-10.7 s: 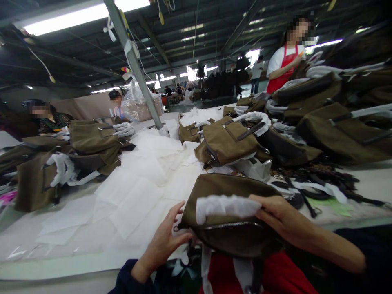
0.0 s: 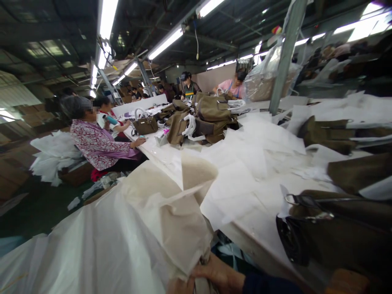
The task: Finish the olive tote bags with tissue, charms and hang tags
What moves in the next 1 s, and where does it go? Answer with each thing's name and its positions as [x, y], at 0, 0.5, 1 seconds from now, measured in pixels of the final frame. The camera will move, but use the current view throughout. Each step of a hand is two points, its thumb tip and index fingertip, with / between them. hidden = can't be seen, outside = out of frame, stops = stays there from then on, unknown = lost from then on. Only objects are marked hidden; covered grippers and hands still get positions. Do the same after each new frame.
large beige tissue paper sheet: [173, 214] [193, 194] [208, 193]
right hand: [194, 279]/[184, 255] [210, 235]/[200, 231] [220, 230]/[213, 225]

